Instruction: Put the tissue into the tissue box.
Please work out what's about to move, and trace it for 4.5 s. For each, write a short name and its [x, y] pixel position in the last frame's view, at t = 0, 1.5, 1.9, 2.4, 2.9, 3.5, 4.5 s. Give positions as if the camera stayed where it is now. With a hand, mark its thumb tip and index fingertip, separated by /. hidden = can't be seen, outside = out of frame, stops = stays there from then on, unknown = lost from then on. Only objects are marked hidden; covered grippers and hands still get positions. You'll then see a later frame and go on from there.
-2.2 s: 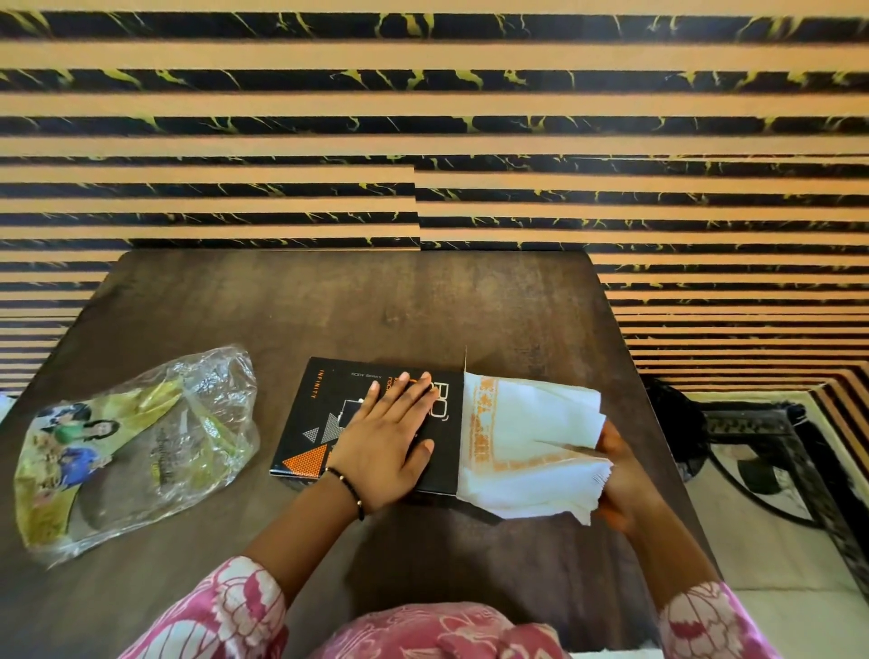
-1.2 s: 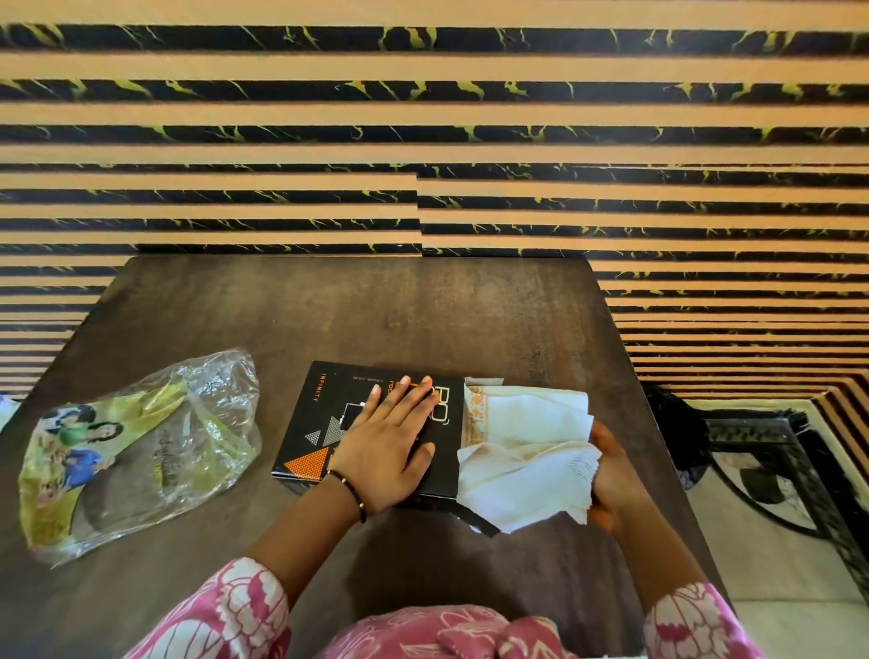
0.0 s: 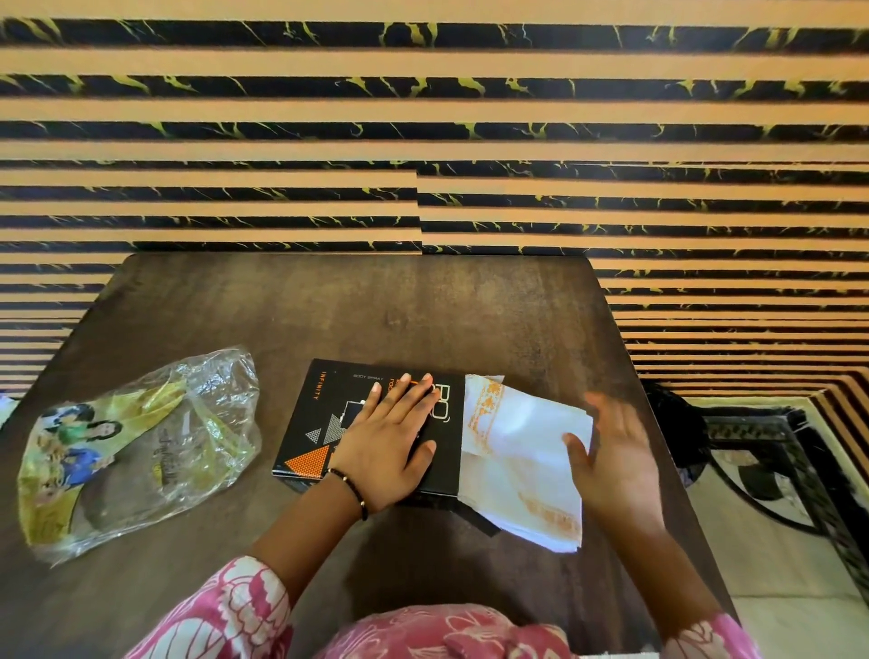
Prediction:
stack of white tissues: [524, 459] [511, 449] [515, 451] [510, 447] [497, 446] [492, 451] [490, 444]
right hand: [564, 433]/[583, 395] [534, 415]/[547, 399] [533, 421]/[531, 426] [521, 449]/[517, 417] [502, 432]/[488, 440] [498, 429]/[504, 417] [503, 440]/[517, 405]

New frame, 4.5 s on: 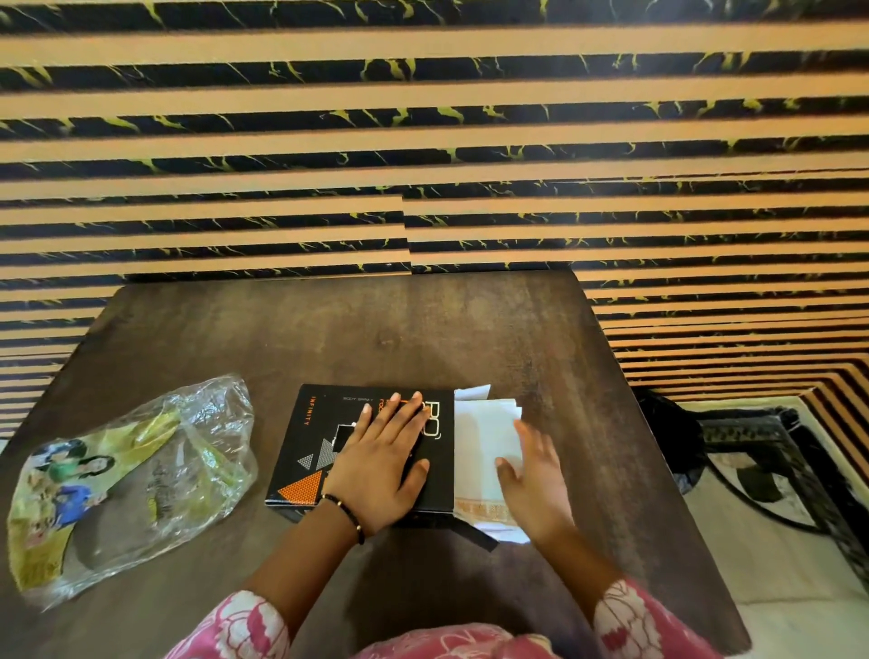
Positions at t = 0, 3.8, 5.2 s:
black cardboard tissue box: [364, 452] [389, 455] [370, 460]
left hand: [426, 454]/[427, 398] [318, 430]/[298, 392] [467, 478]/[451, 390]
right hand: [499, 454]/[511, 418] [440, 453]/[410, 479] [499, 448]/[482, 430]

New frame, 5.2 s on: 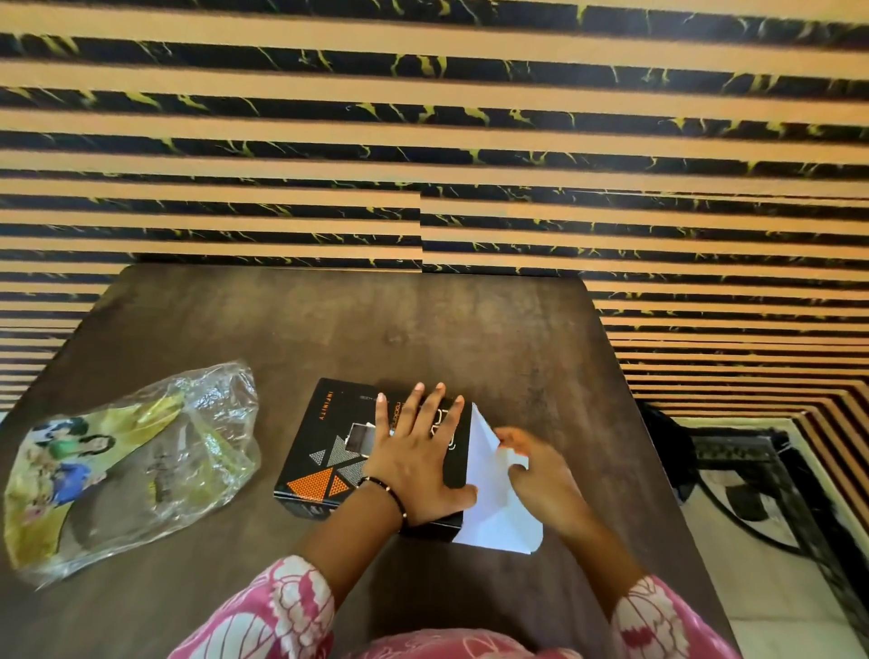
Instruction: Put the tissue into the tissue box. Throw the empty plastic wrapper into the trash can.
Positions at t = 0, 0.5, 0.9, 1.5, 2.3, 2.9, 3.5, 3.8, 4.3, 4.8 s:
black cardboard tissue box: [377, 457] [376, 455] [378, 453] [381, 454] [377, 455] [376, 456] [382, 413] [375, 340] [371, 272] [372, 265]
left hand: [474, 481]/[462, 392] [479, 476]/[484, 417] [479, 475]/[484, 418] [462, 432]/[459, 384] [457, 425]/[459, 384] [453, 434]/[450, 386] [345, 421]/[319, 383] [342, 344]/[317, 317] [344, 270]/[325, 247] [348, 267]/[325, 244]
right hand: [505, 452]/[488, 434] [527, 472]/[540, 450] [490, 476]/[501, 454] [458, 486]/[480, 430] [442, 477]/[468, 444] [422, 503]/[469, 445] [438, 449]/[466, 396] [426, 363]/[446, 322] [415, 288]/[434, 260] [413, 283]/[438, 258]

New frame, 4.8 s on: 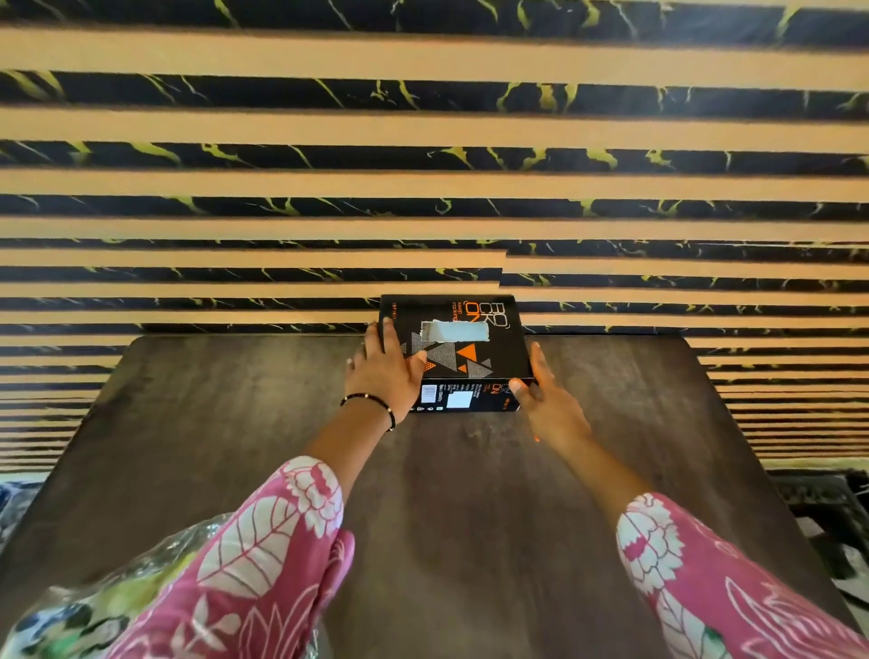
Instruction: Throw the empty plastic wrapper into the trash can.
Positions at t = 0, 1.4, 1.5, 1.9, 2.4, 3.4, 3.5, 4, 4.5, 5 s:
clear and yellow plastic wrapper: [115, 598] [248, 569] [256, 564] [340, 583] outside outside outside outside outside outside
left hand: [418, 351]/[385, 318] outside outside outside outside outside outside outside outside outside
right hand: [509, 375]/[534, 337] outside/[310, 642] outside outside outside outside outside outside outside outside

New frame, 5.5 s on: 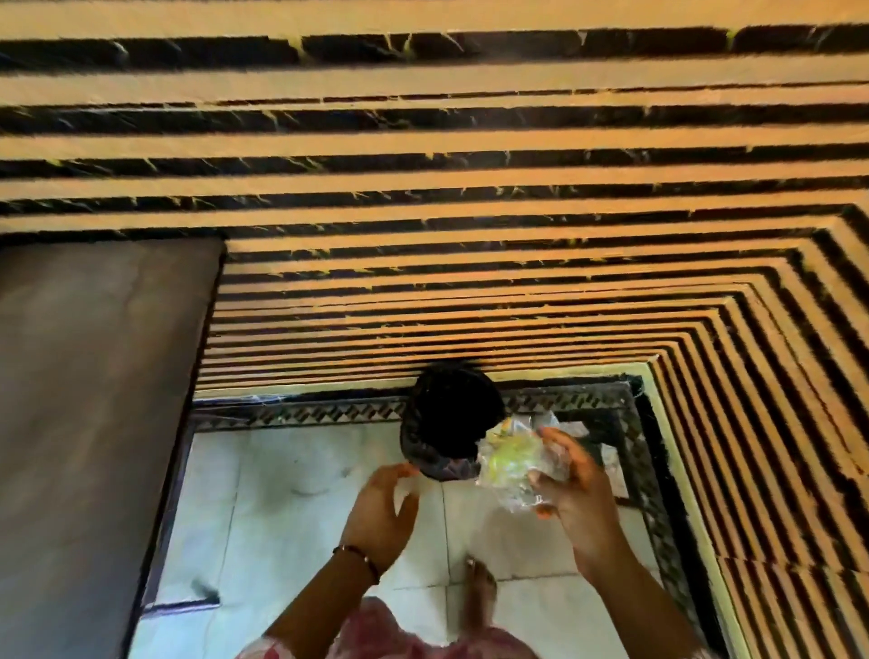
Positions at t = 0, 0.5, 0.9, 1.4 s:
clear and yellow plastic wrapper: [519, 461] [482, 400] [449, 403] [466, 385]
left hand: [414, 494]/[415, 472] [449, 446]/[440, 420] [435, 455]/[426, 432] [450, 436]/[441, 415]
right hand: [524, 474]/[535, 431] [494, 416]/[481, 397] [463, 434]/[449, 412] [509, 429]/[498, 417]

